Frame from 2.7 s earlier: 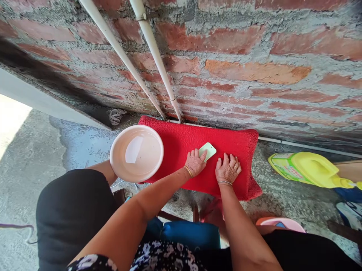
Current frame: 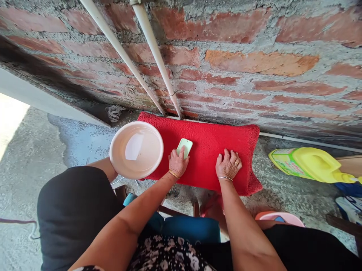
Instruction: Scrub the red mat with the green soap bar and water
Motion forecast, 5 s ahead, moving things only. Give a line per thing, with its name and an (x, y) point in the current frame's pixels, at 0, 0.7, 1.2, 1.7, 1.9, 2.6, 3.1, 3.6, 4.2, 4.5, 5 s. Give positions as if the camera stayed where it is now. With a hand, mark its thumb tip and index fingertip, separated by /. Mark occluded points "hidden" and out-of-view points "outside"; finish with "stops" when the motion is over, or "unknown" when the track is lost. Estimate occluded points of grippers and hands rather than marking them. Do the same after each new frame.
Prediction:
pale green soap bar: (184, 149) (192, 168) (192, 174) (192, 180) (194, 166) (196, 155) (200, 152) (202, 150) (202, 156) (200, 164) (199, 163)
left hand: (189, 159)/(185, 148) (193, 178)/(191, 165) (191, 184)/(191, 171) (189, 189)/(191, 176) (194, 177)/(194, 164) (198, 165)/(196, 153) (200, 163)/(201, 151) (202, 161)/(202, 149) (202, 164)/(205, 150) (200, 170)/(202, 155) (199, 170)/(200, 154)

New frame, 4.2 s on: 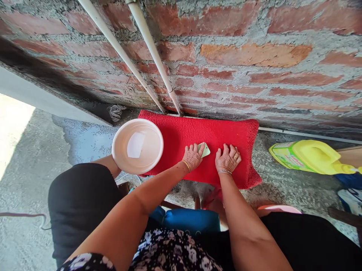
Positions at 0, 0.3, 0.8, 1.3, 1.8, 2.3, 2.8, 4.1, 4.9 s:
pale green soap bar: (201, 151) (199, 159) (199, 158) (198, 162) (198, 163) (198, 167) (199, 168) (192, 156) (190, 142)
left hand: (202, 159)/(204, 145) (199, 165)/(201, 150) (199, 165)/(199, 150) (199, 170)/(198, 153) (198, 172)/(198, 155) (198, 176)/(199, 159) (198, 177)/(200, 161) (192, 162)/(193, 147) (192, 149)/(189, 134)

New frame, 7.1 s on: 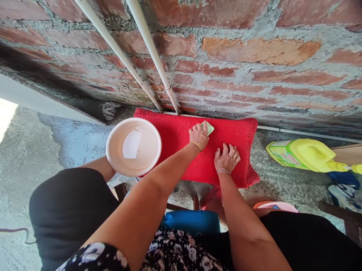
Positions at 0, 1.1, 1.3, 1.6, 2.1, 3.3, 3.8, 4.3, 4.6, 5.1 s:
pale green soap bar: (206, 129) (183, 166) (178, 142) (179, 160) (175, 154) (196, 155) (198, 155) (202, 159) (197, 178) (203, 171)
left hand: (208, 137)/(205, 122) (185, 169)/(182, 154) (181, 149)/(174, 135) (180, 167)/(176, 152) (179, 162)/(173, 148) (200, 164)/(197, 149) (202, 164)/(199, 149) (205, 168)/(204, 152) (199, 185)/(201, 169) (203, 180)/(206, 164)
right hand: (219, 150)/(224, 144) (219, 150)/(223, 144) (219, 149)/(223, 144) (220, 149)/(224, 143) (214, 156)/(217, 150) (217, 155)/(215, 151) unknown

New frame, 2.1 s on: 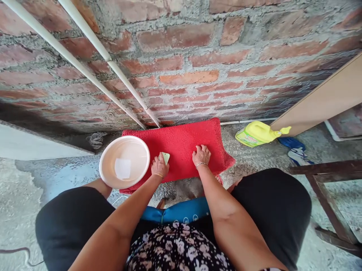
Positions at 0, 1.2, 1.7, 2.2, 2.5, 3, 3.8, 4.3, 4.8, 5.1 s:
pale green soap bar: (163, 159) (181, 155) (182, 154) (186, 156) (186, 174) (189, 166) (187, 179) (167, 163) (183, 176) (184, 180)
left hand: (168, 165)/(161, 154) (185, 161)/(180, 150) (187, 161)/(182, 149) (189, 163)/(186, 151) (189, 179)/(188, 165) (191, 174)/(190, 160) (188, 186)/(188, 172) (173, 164)/(167, 159) (181, 178)/(178, 168) (184, 181)/(180, 174)

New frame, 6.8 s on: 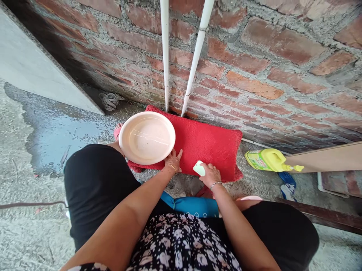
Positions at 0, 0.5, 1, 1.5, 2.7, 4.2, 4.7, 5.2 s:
pale green soap bar: (200, 169) (213, 162) (210, 158) (212, 152) (217, 148) (212, 158) (216, 168) (220, 172)
right hand: (205, 177)/(203, 166) (210, 169)/(215, 160) (208, 166)/(212, 156) (211, 160)/(213, 150) (212, 152)/(219, 147) (207, 163)/(213, 156) (213, 172)/(218, 164) (215, 177)/(221, 169)

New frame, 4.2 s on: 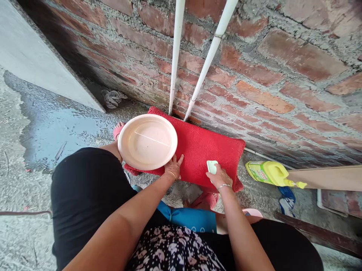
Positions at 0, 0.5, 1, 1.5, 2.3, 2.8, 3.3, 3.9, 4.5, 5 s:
pale green soap bar: (213, 168) (217, 178) (221, 183) (216, 184) (203, 176) (201, 180) (200, 181) (207, 181) (216, 181) (215, 178)
right hand: (208, 172)/(215, 166) (214, 182)/(220, 174) (215, 187)/(223, 179) (212, 191)/(218, 180) (201, 186)/(207, 172) (203, 190)/(204, 175) (207, 189)/(204, 173) (210, 190)/(214, 175) (215, 190)/(221, 178) (214, 187)/(220, 176)

